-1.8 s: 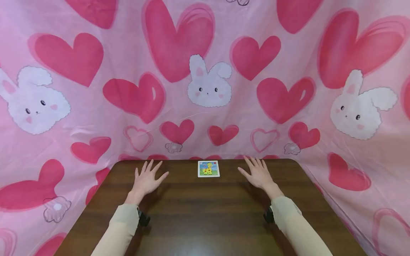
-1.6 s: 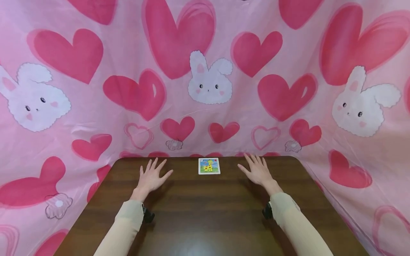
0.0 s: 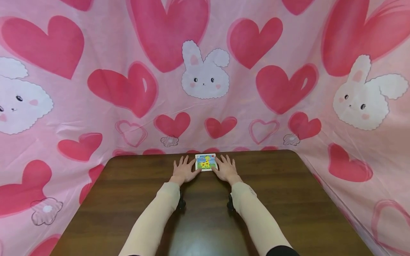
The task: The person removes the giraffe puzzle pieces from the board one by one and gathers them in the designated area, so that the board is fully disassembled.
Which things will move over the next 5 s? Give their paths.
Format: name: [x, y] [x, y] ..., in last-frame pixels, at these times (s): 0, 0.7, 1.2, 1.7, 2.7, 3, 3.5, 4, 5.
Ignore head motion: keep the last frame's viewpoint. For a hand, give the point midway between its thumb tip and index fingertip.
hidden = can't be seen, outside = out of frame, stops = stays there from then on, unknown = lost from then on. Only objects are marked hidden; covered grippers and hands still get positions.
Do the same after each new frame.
wooden giraffe puzzle board: [206, 162] [202, 166] [194, 173] [186, 181] [177, 186] stops
blue and white puzzle piece: [199, 157] [196, 161] [188, 168] [179, 175] [169, 180] stops
blue and yellow giraffe-head puzzle piece: [206, 158] [203, 162] [195, 168] [186, 174] [178, 180] [178, 179] hidden hidden hidden
blue puzzle piece with red sun: [212, 157] [209, 161] [201, 168] [193, 174] [185, 179] [184, 178] hidden hidden hidden
left hand: [197, 166] [195, 168] [187, 177] [177, 186] [167, 191] stops
right hand: [213, 164] [209, 171] [201, 178] [193, 184] [184, 190] [183, 181] [174, 183] [171, 183] [169, 182]

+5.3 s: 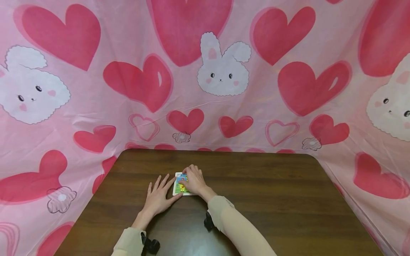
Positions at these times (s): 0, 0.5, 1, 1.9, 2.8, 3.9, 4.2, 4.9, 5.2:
blue and white puzzle piece: [180, 177] [180, 177] [181, 177] [180, 176] [181, 173] [211, 166] [219, 164] stops
right hand: [180, 180] [179, 178] [178, 178] [178, 178] [179, 175] [210, 168] [218, 167] stops

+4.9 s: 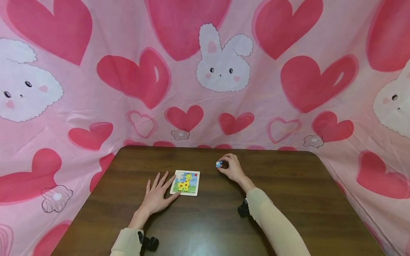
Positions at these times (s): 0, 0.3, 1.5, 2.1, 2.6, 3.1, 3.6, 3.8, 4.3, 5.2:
blue and yellow giraffe-head puzzle piece: [187, 176] [187, 176] [187, 176] [187, 176] [186, 176] [186, 175] [188, 176] [188, 176] [190, 174] [204, 167]
right hand: [218, 167] [220, 166] [189, 176] [183, 179] [182, 179] [181, 177] [184, 177] [185, 177] [189, 175] [204, 170]

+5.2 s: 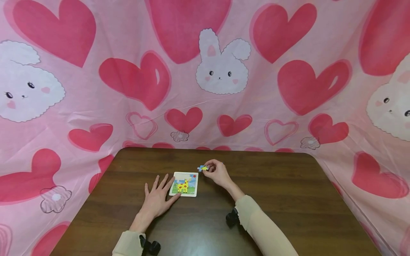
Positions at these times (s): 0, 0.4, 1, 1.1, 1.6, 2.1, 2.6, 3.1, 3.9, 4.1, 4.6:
blue and yellow giraffe-head puzzle piece: [203, 168] [220, 165] [243, 166] [244, 166] [246, 167] stops
right hand: [203, 171] [221, 168] [244, 167] [245, 167] [249, 169] [243, 166] [218, 171] [193, 177] [189, 181] stops

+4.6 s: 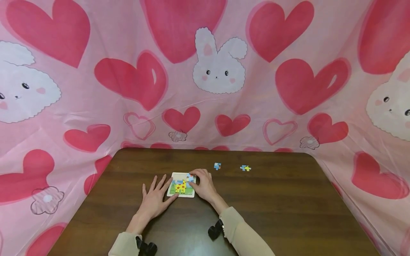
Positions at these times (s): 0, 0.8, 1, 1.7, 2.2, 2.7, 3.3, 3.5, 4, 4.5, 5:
blue puzzle piece with red sun: [190, 178] [190, 177] [190, 176] [193, 176] [193, 176] [194, 175] [198, 172] [205, 169] [232, 162] [261, 162] [272, 168]
right hand: [188, 180] [188, 179] [188, 179] [190, 179] [189, 179] [190, 176] [197, 174] [205, 171] [233, 164] [263, 162] [275, 169]

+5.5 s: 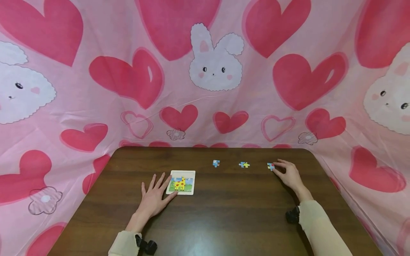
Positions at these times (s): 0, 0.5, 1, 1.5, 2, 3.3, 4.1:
right hand: [275, 168] [263, 162] [222, 167] [182, 181] [176, 184] stops

